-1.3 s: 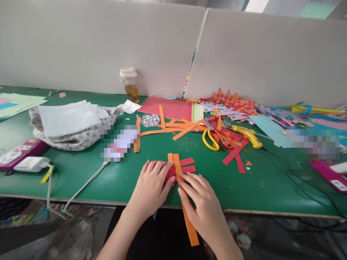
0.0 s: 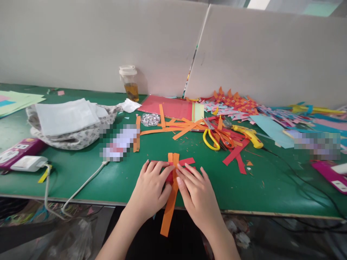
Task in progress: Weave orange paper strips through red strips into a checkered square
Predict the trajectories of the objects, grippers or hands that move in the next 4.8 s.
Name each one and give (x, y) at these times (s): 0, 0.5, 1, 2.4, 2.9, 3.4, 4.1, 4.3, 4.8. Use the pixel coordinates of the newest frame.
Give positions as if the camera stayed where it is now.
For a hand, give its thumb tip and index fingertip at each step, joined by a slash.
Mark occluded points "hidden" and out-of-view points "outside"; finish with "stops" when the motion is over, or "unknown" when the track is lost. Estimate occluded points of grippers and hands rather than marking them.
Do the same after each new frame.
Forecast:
left hand: (166, 180)/(177, 168) (167, 180)/(177, 168) (166, 180)/(172, 170) (173, 178)/(179, 170) (174, 178)/(180, 172) (175, 180)/(181, 174) (175, 179)/(183, 169) (175, 178)/(183, 165) (175, 176)/(181, 160)
right hand: (180, 181)/(174, 170) (180, 179)/(175, 167) (179, 175)/(176, 168) (188, 176)/(195, 159) (189, 174)/(186, 153) (189, 173)/(181, 162) (188, 178)/(179, 166) (188, 178)/(179, 168) (186, 180)/(178, 165)

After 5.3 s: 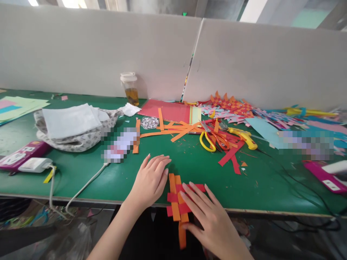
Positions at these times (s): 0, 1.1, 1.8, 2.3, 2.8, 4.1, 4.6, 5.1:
red and orange woven paper strips: (181, 199) (184, 133) (187, 133) (184, 143) (185, 140) (187, 133) (182, 139) (183, 144)
left hand: (166, 170)/(172, 163) (175, 122)/(181, 123) (177, 135)/(177, 128) (180, 133)/(180, 128) (180, 138)/(179, 131) (178, 139)/(177, 130) (179, 134)/(179, 128) (183, 139)/(181, 134)
right hand: (191, 217)/(181, 194) (187, 132)/(185, 130) (190, 133)/(188, 130) (186, 142)/(182, 135) (187, 139)/(183, 133) (189, 137)/(190, 131) (186, 143)/(184, 136) (186, 138)/(188, 133)

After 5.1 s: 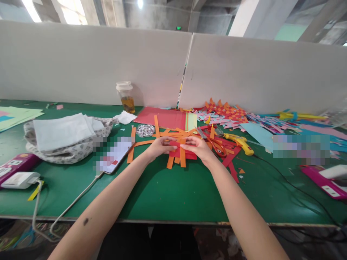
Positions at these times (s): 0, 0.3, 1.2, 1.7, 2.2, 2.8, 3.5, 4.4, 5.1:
left hand: (178, 147)/(177, 141) (179, 147)/(175, 145) (172, 154)/(177, 153) (169, 152)/(174, 149) (167, 150)/(175, 150) (167, 150)/(179, 151) (181, 159)/(179, 157) (177, 156)/(176, 157) (179, 150)/(175, 153)
right hand: (182, 145)/(183, 140) (181, 149)/(182, 142) (183, 145)/(182, 145) (186, 143)/(186, 144) (182, 142)/(182, 142) (182, 142)/(182, 144) (183, 145)/(185, 141) (182, 151)/(184, 141) (182, 152)/(182, 147)

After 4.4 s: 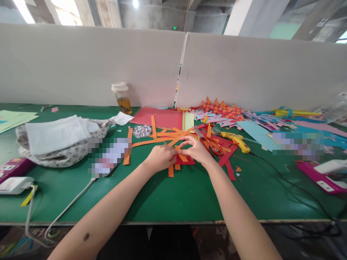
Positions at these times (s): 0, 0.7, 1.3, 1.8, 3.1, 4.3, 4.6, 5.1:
red and orange woven paper strips: (178, 157) (177, 158) (177, 158) (176, 159) (176, 152) (176, 152) (176, 154) (172, 140)
left hand: (174, 156)/(173, 156) (176, 149)/(171, 153) (171, 165)/(167, 151) (171, 164)/(168, 151) (175, 148)/(172, 145) (175, 147)/(171, 144) (176, 149)/(173, 144) (166, 137)/(161, 136)
right hand: (179, 151)/(180, 141) (179, 151)/(179, 147) (177, 147)/(176, 146) (176, 151)/(175, 148) (179, 147)/(180, 144) (178, 145)/(179, 143) (177, 146)/(178, 144) (190, 130)/(186, 135)

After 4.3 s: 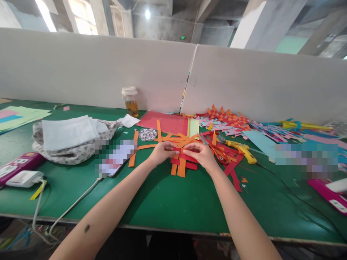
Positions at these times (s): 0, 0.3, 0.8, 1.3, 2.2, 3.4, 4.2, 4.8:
red and orange woven paper strips: (181, 158) (181, 159) (178, 146) (180, 145) (184, 148) (187, 151) (186, 151) (184, 150)
left hand: (180, 153)/(176, 149) (182, 155)/(178, 150) (172, 142)/(167, 140) (173, 143)/(170, 140) (183, 150)/(181, 146) (183, 153)/(179, 149) (184, 158)/(181, 151) (183, 158)/(181, 150)
right hand: (184, 151)/(185, 149) (183, 151)/(184, 149) (197, 136)/(192, 142) (186, 145)/(182, 154) (190, 142)/(190, 143) (187, 148)/(186, 145) (187, 149)/(187, 147) (187, 148)/(189, 150)

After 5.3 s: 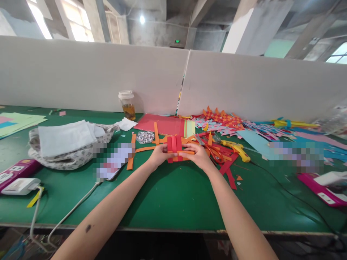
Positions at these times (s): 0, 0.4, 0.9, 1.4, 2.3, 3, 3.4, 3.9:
red and orange woven paper strips: (178, 149) (176, 152) (179, 145) (184, 151) (188, 157) (187, 158) (187, 156) (186, 155)
left hand: (179, 155)/(179, 147) (176, 148)/(175, 147) (176, 151)/(173, 143) (180, 157)/(177, 152) (182, 156)/(179, 157) (181, 163)/(178, 158) (180, 162)/(176, 155) (181, 159)/(178, 158)
right hand: (181, 153)/(181, 146) (180, 155)/(180, 149) (184, 148)/(186, 142) (182, 150)/(184, 140) (183, 149)/(187, 138) (183, 148)/(187, 139) (185, 150)/(189, 138) (183, 151)/(186, 139)

